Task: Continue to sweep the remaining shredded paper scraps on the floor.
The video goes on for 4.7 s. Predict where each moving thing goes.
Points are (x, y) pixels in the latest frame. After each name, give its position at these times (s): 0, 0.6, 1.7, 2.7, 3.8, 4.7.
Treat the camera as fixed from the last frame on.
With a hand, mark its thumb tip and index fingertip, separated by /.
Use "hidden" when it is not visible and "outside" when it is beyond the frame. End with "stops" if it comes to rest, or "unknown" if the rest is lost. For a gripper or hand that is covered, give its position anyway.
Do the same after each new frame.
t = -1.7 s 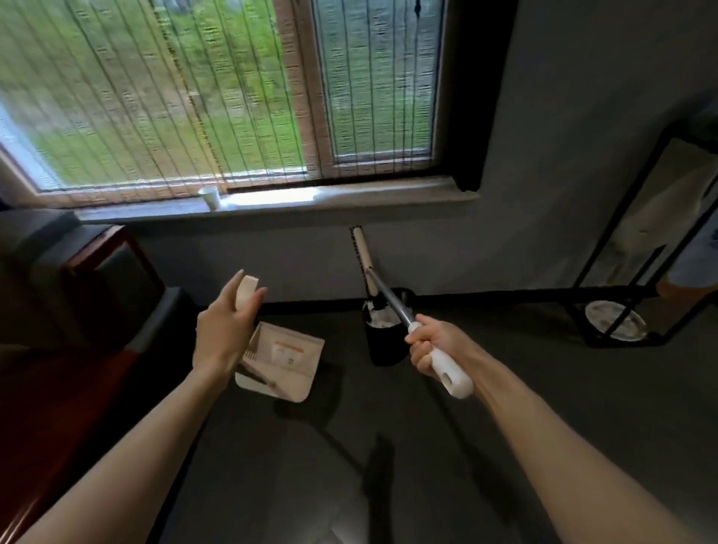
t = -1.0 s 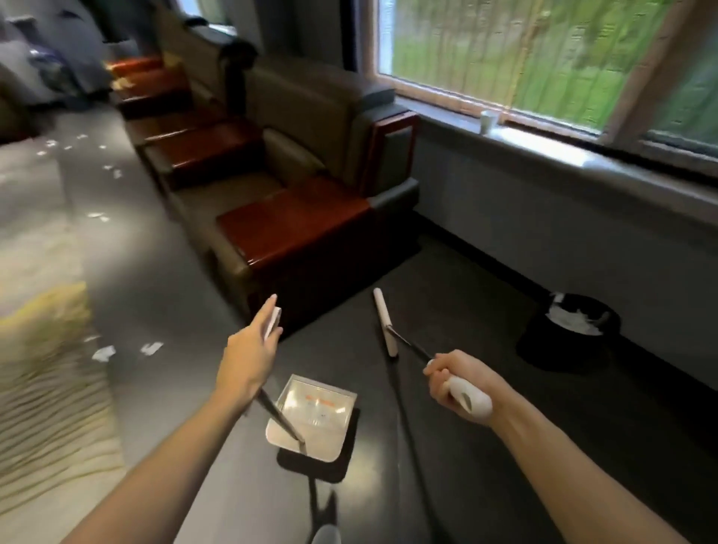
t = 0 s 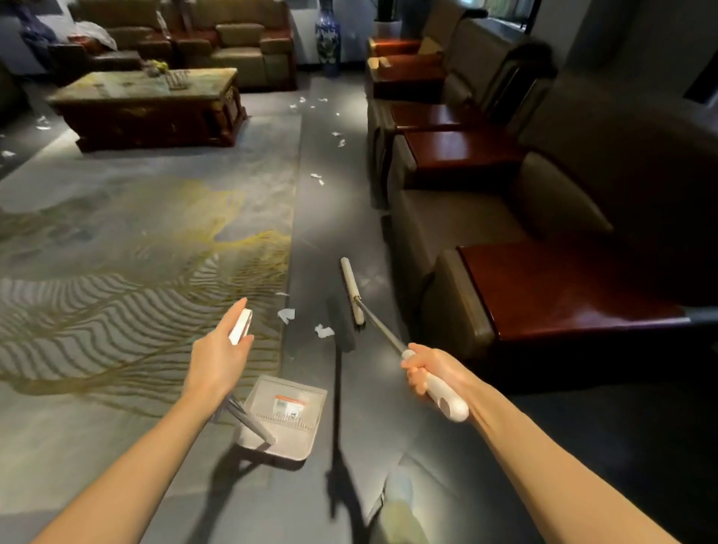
beige long-handled dustpan: (280, 417) (308, 288) (270, 233) (217, 275) (239, 226) (308, 124)
broom with metal shaft and white grip: (387, 333) (349, 253) (290, 196) (243, 239) (274, 192) (328, 109)
left hand: (248, 333)/(242, 296) (274, 255)/(265, 236) (228, 238)/(219, 218) (166, 246)/(157, 236) (209, 211)/(201, 199) (288, 113)/(284, 103)
right hand: (403, 369)/(404, 347) (360, 267)/(355, 270) (304, 207)/(303, 201) (274, 232)/(260, 232) (291, 198)/(285, 195) (333, 116)/(330, 115)

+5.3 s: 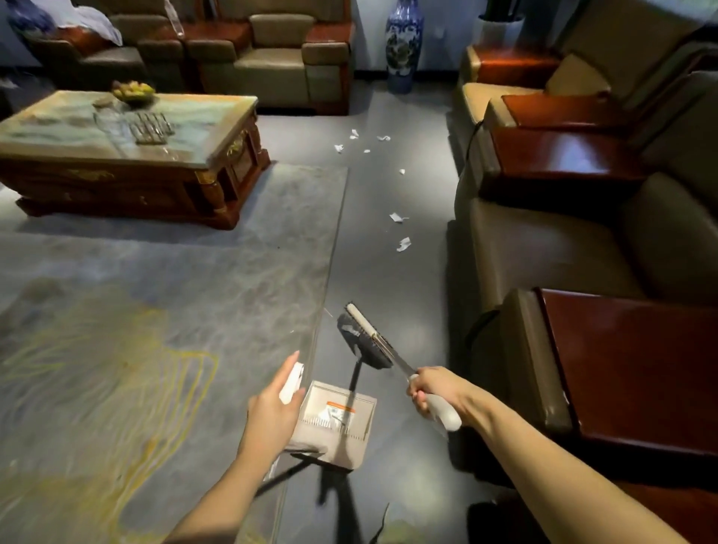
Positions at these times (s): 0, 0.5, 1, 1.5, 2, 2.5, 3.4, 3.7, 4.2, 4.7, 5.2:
beige long-handled dustpan: (333, 424) (340, 320) (335, 292) (375, 205) (401, 151) (413, 135) (403, 136) (399, 143) (394, 117) (393, 75) (388, 67)
broom with metal shaft and white grip: (401, 363) (388, 311) (408, 247) (425, 195) (440, 142) (445, 133) (430, 146) (421, 143) (423, 105) (427, 72) (398, 60)
white paper scrap: (397, 218) (397, 218) (397, 218) (397, 218) (397, 218) (397, 218) (414, 148) hidden hidden hidden hidden
left hand: (300, 390)/(292, 351) (316, 288)/(304, 266) (320, 259)/(319, 234) (354, 186)/(350, 167) (388, 140)/(384, 128) (397, 128)/(395, 114) (390, 130)/(387, 117) (384, 127)/(380, 117) (377, 103)/(372, 94) (379, 66)/(374, 58) (380, 58)/(378, 52)
right hand: (415, 394)/(405, 391) (395, 335)/(395, 336) unknown

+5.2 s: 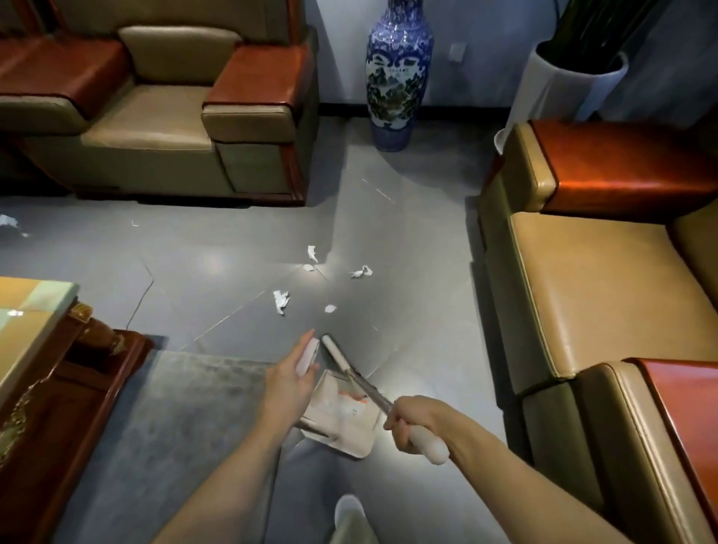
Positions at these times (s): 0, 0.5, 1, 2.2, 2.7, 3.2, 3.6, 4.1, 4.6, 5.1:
beige long-handled dustpan: (342, 415) (341, 317) (351, 250) (357, 209) (390, 220) (434, 208) (411, 208) (267, 152) (115, 128) (19, 130)
broom with metal shaft and white grip: (374, 394) (380, 259) (374, 195) (337, 184) (393, 168) (437, 172) (417, 166) (265, 116) (112, 95) (44, 98)
curled white paper scrap: (312, 254) (312, 254) (312, 254) (312, 199) hidden hidden hidden hidden hidden hidden
left hand: (315, 363)/(312, 329) (304, 294)/(293, 269) (313, 246)/(296, 223) (323, 225)/(297, 217) (354, 220)/(330, 211) (410, 201)/(391, 188) (374, 195)/(353, 187) (221, 150)/(197, 140) (71, 130)/(41, 119) outside
right hand: (396, 423)/(398, 416) (407, 275)/(403, 267) (385, 210)/(383, 203) (360, 179)/(357, 185) (419, 151)/(407, 155) (459, 179)/(459, 171) (430, 159)/(430, 143) (289, 121)/(284, 116) (140, 99)/(133, 96) (71, 100)/(60, 103)

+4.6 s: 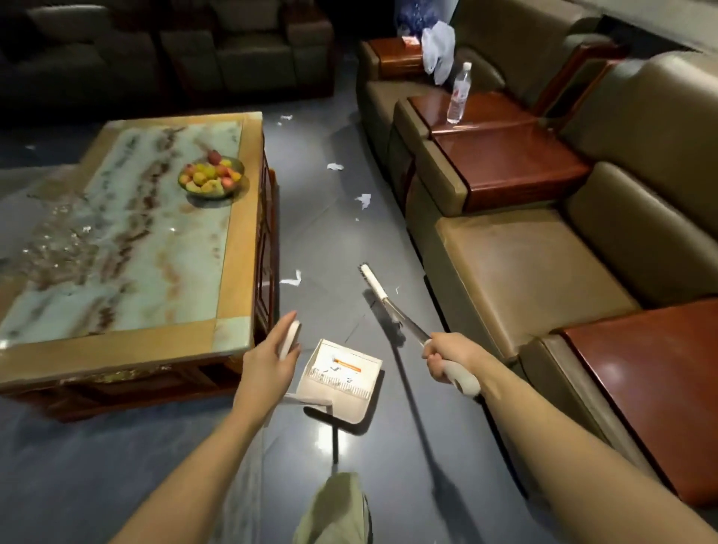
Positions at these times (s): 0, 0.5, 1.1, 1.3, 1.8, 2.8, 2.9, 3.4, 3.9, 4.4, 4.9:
beige long-handled dustpan: (339, 381) (339, 242) (333, 219) (324, 218) (299, 205) (329, 129) (329, 124) (336, 112) (343, 94) (331, 67) (319, 54)
broom with metal shaft and white grip: (409, 325) (407, 219) (352, 197) (342, 191) (316, 184) (363, 109) (363, 107) (367, 108) (364, 76) (357, 63) (344, 63)
bent white paper strip: (292, 279) (292, 279) (292, 279) (292, 279) (288, 184) hidden hidden hidden hidden hidden hidden
crumpled white paper scrap: (363, 200) (363, 200) (363, 200) (363, 200) (363, 200) (363, 200) (363, 200) (353, 106) hidden hidden hidden
left hand: (298, 346)/(294, 310) (321, 227)/(319, 205) (316, 198)/(317, 179) (305, 202)/(300, 182) (271, 190)/(261, 175) (309, 121)/(306, 109) (311, 115)/(309, 104) (325, 98)/(323, 89) (328, 79)/(326, 73) (314, 57)/(311, 51) (302, 48)/(300, 44)
right hand: (432, 356)/(424, 353) (421, 240)/(410, 235) (364, 205)/(367, 190) (367, 196)/(364, 187) (335, 195)/(333, 199) (375, 119)/(372, 117) (375, 117)/(372, 113) (377, 118)/(375, 115) (380, 79)/(381, 74) (364, 69)/(363, 68) (352, 69)/(352, 65)

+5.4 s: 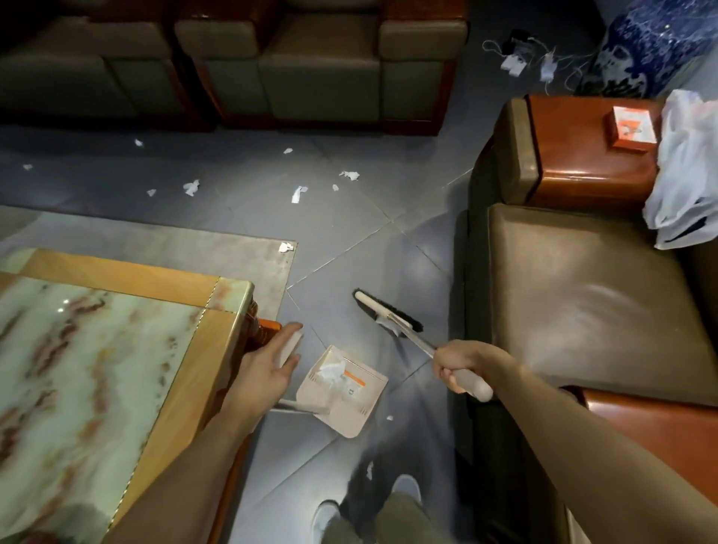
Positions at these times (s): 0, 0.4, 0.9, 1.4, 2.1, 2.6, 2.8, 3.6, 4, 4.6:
beige long-handled dustpan: (341, 391) (323, 417) outside outside outside (284, 269) (284, 203) (312, 84) (309, 74) (312, 69)
broom with metal shaft and white grip: (416, 340) (381, 423) outside outside outside (353, 229) (347, 156) (348, 50) (318, 52) (316, 19)
left hand: (298, 351)/(301, 320) (288, 352)/(294, 323) (193, 534)/(207, 507) outside (159, 521)/(171, 481) (244, 235)/(243, 211) (250, 179)/(247, 160) (284, 71)/(277, 60) (283, 69)/(275, 60) (289, 60)/(280, 52)
right hand: (434, 377)/(431, 377) (437, 460)/(427, 447) outside outside outside (385, 253)/(384, 247) (367, 175)/(366, 168) (365, 63)/(361, 56) (336, 60)/(335, 56) (339, 11)/(334, 8)

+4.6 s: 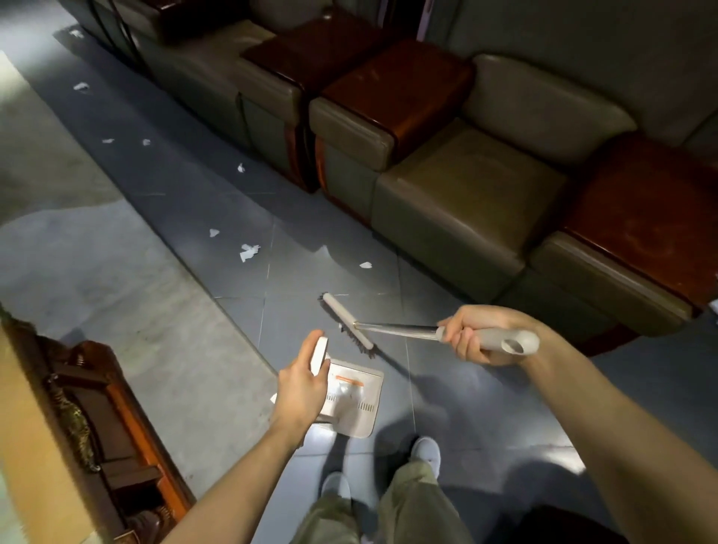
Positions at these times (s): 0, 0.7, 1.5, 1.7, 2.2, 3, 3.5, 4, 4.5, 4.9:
beige long-handled dustpan: (348, 398) (410, 353) (439, 444) (439, 478) outside outside outside outside outside outside
broom with metal shaft and white grip: (401, 331) (421, 242) (455, 398) (432, 402) (372, 518) outside outside outside outside (334, 441)
left hand: (324, 359)/(322, 333) (371, 390)/(346, 368) (388, 468)/(358, 446) (392, 523)/(354, 509) outside outside outside outside outside outside
right hand: (445, 344)/(442, 330) (445, 256)/(446, 258) (499, 374)/(481, 384) (481, 374)/(470, 380) (409, 484)/(411, 493) outside outside outside outside (392, 403)/(356, 411)

